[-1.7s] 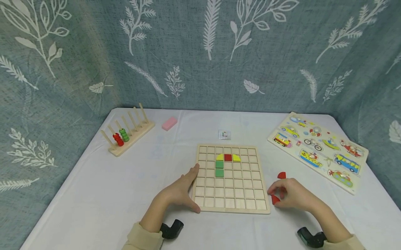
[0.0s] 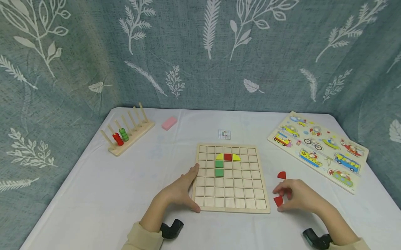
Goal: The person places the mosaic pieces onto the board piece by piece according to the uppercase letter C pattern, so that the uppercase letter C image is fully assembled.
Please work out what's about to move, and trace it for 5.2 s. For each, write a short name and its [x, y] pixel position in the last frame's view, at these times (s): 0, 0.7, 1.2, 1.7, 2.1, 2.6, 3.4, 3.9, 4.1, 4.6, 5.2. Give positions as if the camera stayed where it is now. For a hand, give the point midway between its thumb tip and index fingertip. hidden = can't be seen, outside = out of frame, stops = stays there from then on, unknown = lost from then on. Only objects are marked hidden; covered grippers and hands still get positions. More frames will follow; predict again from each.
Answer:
red quarter-circle mosaic piece: [278, 201] [278, 203] [278, 203] [277, 203] [274, 199] [268, 196] [257, 194] [251, 194] [249, 194] [241, 190] [232, 188]
right hand: [264, 199] [264, 202] [264, 202] [264, 201] [262, 198] [256, 195] [246, 194] [241, 193] [238, 194] [231, 190] [222, 188]

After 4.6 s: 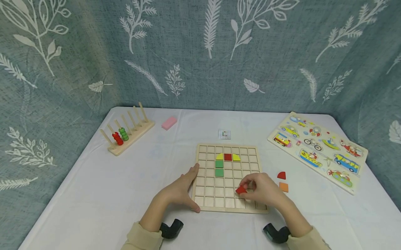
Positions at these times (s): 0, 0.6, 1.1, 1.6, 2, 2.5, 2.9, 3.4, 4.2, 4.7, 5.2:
red quarter-circle mosaic piece: [241, 190] [232, 188] [226, 184] [223, 182] [221, 180] stops
right hand: [231, 190] [222, 188] [217, 185] [214, 182] [212, 181] [212, 181] [212, 181] [211, 181] [215, 178] [221, 176] [232, 176]

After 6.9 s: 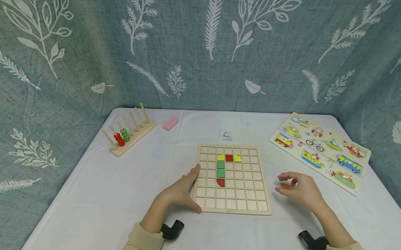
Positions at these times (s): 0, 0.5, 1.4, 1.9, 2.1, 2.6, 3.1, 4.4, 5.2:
orange square mosaic piece: [285, 187] [285, 187] [285, 187] [285, 189] [284, 189] [278, 186] [266, 184] [239, 185] [232, 184]
right hand: [266, 182] [271, 185] [276, 189] [276, 189] [275, 189] [269, 186] [258, 183] [232, 183] [224, 183]

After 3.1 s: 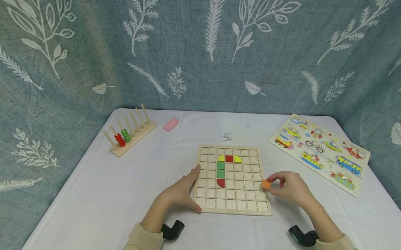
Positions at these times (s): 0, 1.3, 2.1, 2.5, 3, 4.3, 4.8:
orange square mosaic piece: [266, 185] [239, 185] [232, 185] stops
right hand: [258, 184] [232, 184] [224, 184] [223, 183] [223, 183] [241, 175] [256, 173]

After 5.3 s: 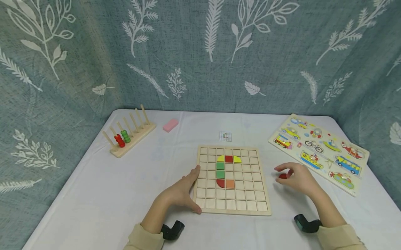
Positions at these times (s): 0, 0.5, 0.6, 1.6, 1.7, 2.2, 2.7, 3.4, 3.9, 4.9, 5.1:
red quarter-circle mosaic piece: [283, 176] [283, 176] [283, 176] [285, 178] [285, 178] [284, 179] [283, 180] [284, 177] [282, 177] [258, 180] [254, 181]
right hand: [265, 173] [270, 176] [271, 177] [272, 177] [271, 177] [272, 179] [270, 179] [271, 178] [268, 176] [247, 180] [243, 181]

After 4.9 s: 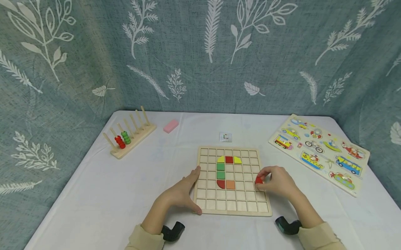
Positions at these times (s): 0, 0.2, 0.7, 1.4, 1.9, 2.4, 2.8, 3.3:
red quarter-circle mosaic piece: [259, 181] [255, 182] [246, 183] [242, 182] [242, 182] stops
right hand: [247, 181] [243, 181] [236, 183] [231, 182] [231, 182] [232, 181] [232, 180] [231, 184]

